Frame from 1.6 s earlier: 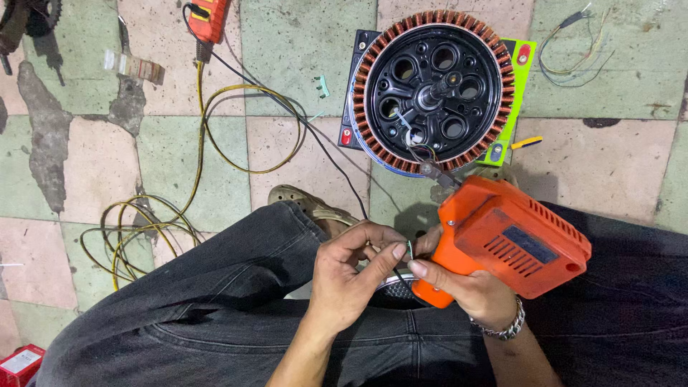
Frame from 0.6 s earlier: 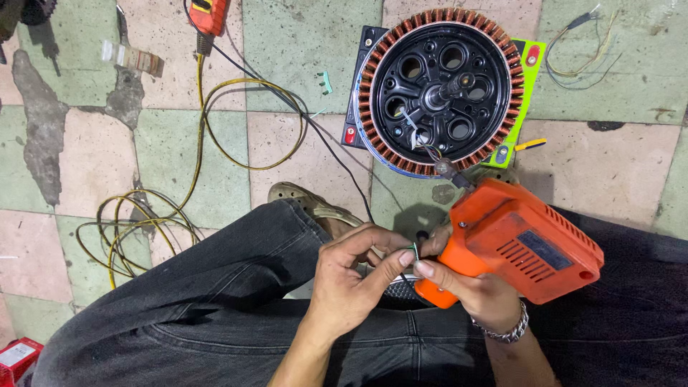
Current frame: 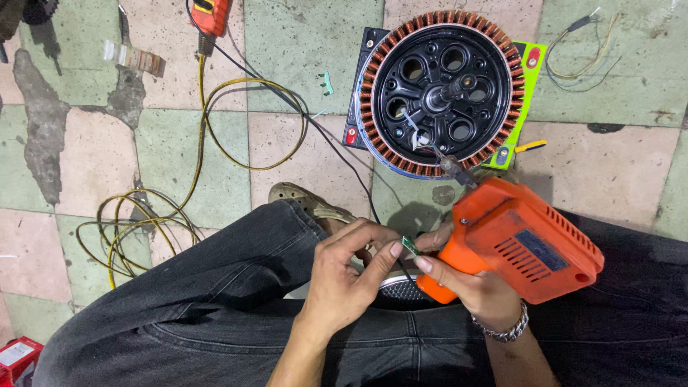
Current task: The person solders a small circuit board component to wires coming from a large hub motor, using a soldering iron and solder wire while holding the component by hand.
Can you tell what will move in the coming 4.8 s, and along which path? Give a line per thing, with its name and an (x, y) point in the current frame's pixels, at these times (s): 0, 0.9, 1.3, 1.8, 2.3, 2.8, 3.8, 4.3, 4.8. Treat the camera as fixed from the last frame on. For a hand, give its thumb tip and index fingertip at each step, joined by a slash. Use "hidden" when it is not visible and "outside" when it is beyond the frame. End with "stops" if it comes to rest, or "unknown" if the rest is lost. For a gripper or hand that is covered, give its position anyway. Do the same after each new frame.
orange soldering gun: (515, 236) (506, 237) hidden hidden hidden hidden (521, 317) (514, 325) (521, 321)
small green circuit board: (410, 246) (404, 259) (394, 264) (377, 262) (378, 263) (379, 264) (380, 260) (376, 263) (380, 259)
left hand: (397, 247)/(396, 242) (396, 262)/(392, 261) (381, 259)/(380, 257) (365, 253)/(363, 253) (366, 253)/(365, 251) (367, 255)/(366, 253) (366, 252)/(365, 250) (364, 260)/(360, 254) (367, 253)/(365, 251)
right hand: (421, 261)/(426, 248) (417, 276)/(425, 251) unknown

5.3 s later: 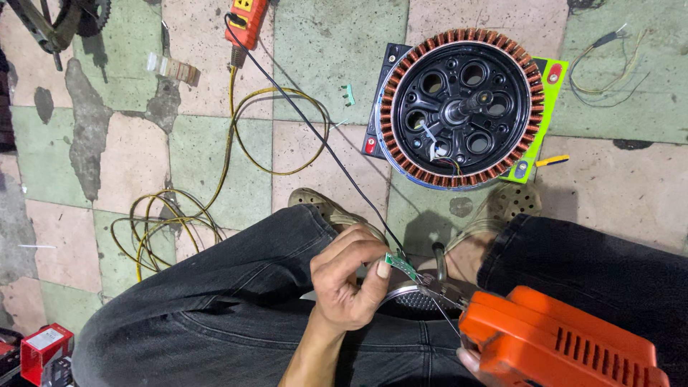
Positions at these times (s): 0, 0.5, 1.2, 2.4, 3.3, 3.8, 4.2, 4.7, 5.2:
orange soldering gun: (541, 338) (541, 338) (544, 335) (559, 294) (568, 280) (569, 279) (570, 278) (559, 280) (546, 299)
small green circuit board: (400, 266) (402, 261) (404, 252) (443, 276) (444, 277) (446, 278) (447, 272) (438, 256) (412, 270)
left hand: (389, 259)/(387, 254) (391, 259)/(390, 254) (392, 252)/(390, 246) (434, 283)/(428, 281) (433, 276)/(431, 279) (435, 279)/(431, 275) (416, 260)/(417, 250) (359, 238)/(360, 269) (398, 285)/(389, 251)
right hand: (470, 306)/(494, 285) (467, 308)/(493, 286) (462, 309)/(489, 285) (443, 290)/(451, 277) (454, 289)/(466, 274) (454, 291)/(474, 278) (456, 285)/(466, 259) (446, 274)/(462, 263) (425, 291)/(453, 248)

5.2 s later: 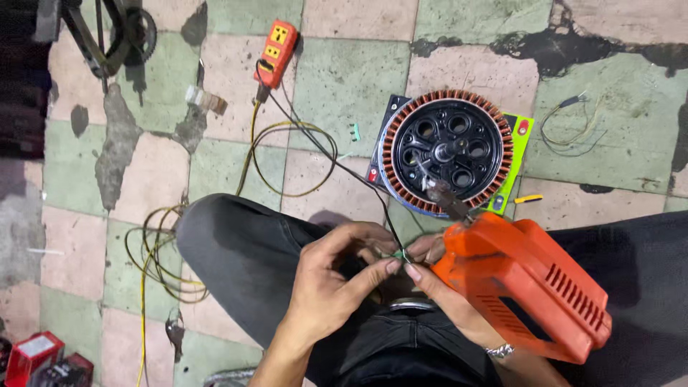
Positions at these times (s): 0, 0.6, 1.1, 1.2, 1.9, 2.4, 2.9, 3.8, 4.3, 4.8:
orange soldering gun: (513, 279) (507, 283) (519, 276) (523, 277) (510, 250) (499, 243) (501, 264) (472, 295) (475, 297) (487, 307)
small green circuit board: (403, 256) (401, 274) (408, 275) (411, 274) (384, 235) (382, 234) (372, 227) (310, 235) stops
left hand: (392, 264)/(384, 236) (385, 286)/(378, 281) (386, 285)/(386, 288) (384, 278)/(396, 296) (390, 259)/(383, 264) (391, 255)/(387, 260) (381, 248)/(377, 262) (322, 253)/(324, 251) (324, 252)/(323, 249) (323, 260)/(318, 258)
right hand: (413, 278)/(437, 240) (425, 290)/(418, 264) (419, 295)/(427, 272) (417, 287)/(426, 272) (414, 257)/(429, 242) (413, 255)/(428, 232) (423, 278)/(429, 242) (319, 238)/(323, 216) (342, 235)/(350, 219) (445, 263)/(446, 249)

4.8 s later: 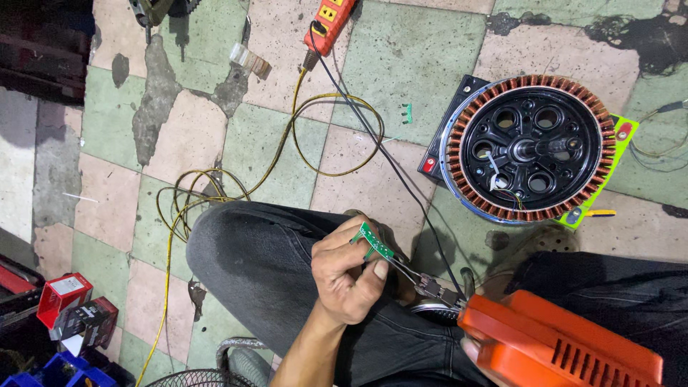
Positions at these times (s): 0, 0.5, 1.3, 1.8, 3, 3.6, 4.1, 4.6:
orange soldering gun: (540, 341) (540, 346) (574, 307) (571, 294) (580, 270) (572, 315) (559, 321) (559, 331)
small green circuit board: (376, 241) (379, 240) (431, 257) (466, 261) (467, 263) (413, 218) (391, 223) (383, 227)
left hand: (384, 267)/(377, 262) (382, 267)/(372, 267) (428, 275)/(420, 271) (448, 289)/(441, 277) (450, 288)/(447, 279) (415, 242)/(418, 241) (402, 245)/(412, 243) (397, 243)/(399, 235)
right hand: (497, 284)/(501, 269) (493, 291)/(499, 278) (459, 314)/(469, 287) (466, 276)/(474, 262) (473, 275)/(480, 266) (471, 335)/(499, 295) (485, 334)/(528, 275) (490, 325)/(535, 275)

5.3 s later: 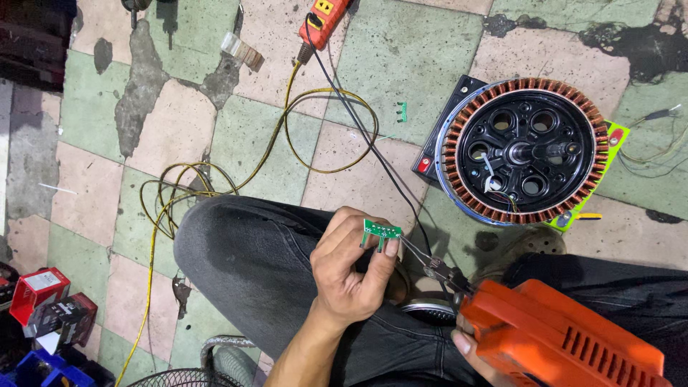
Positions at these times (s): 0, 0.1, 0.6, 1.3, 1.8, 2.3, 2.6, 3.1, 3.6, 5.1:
orange soldering gun: (544, 333) (544, 335) (536, 341) (529, 342) (521, 343) (522, 343) (536, 336) (529, 335) (526, 338) (576, 328)
small green circuit board: (383, 230) (383, 231) (382, 231) (382, 232) (377, 234) (375, 232) (374, 216) (382, 216) (382, 222) (413, 230)
left hand: (397, 241)/(393, 233) (395, 240)/(392, 234) (393, 240)/(390, 235) (393, 236)/(388, 233) (384, 249)/(380, 237) (380, 253)/(375, 244) (389, 233)/(391, 223) (399, 232)/(396, 222) (395, 232)/(386, 233) (405, 251)/(397, 245)
right hand: (481, 316)/(524, 277) (482, 316)/(525, 277) (476, 315)/(515, 280) (470, 314)/(504, 284) (470, 313)/(501, 286) (473, 310)/(502, 287) (479, 308)/(507, 285) (478, 306)/(505, 288) (481, 306)/(505, 291) (490, 294)/(507, 285)

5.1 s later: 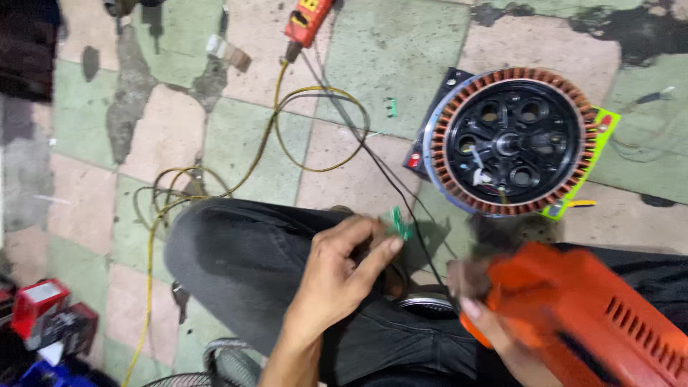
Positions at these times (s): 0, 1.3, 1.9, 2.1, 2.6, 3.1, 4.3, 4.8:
orange soldering gun: (570, 314) (560, 260) (566, 258) (566, 258) (565, 254) (559, 259) (583, 254) (558, 248)
small green circuit board: (400, 224) (438, 270) (442, 274) (442, 273) (443, 271) (440, 259) (449, 266) (447, 255)
left hand: (393, 245)/(385, 240) (429, 259)/(413, 222) (435, 258)/(418, 231) (439, 257)/(419, 234) (438, 256)/(417, 236) (426, 245)/(416, 226) (433, 257)/(435, 251) (437, 253)/(434, 252)
right hand: (484, 284)/(500, 274) (456, 279)/(464, 262) (456, 277)/(471, 256) (452, 275)/(469, 256) (454, 271)/(473, 249) (446, 275)/(463, 259) (464, 275)/(485, 255) (454, 272)/(471, 247)

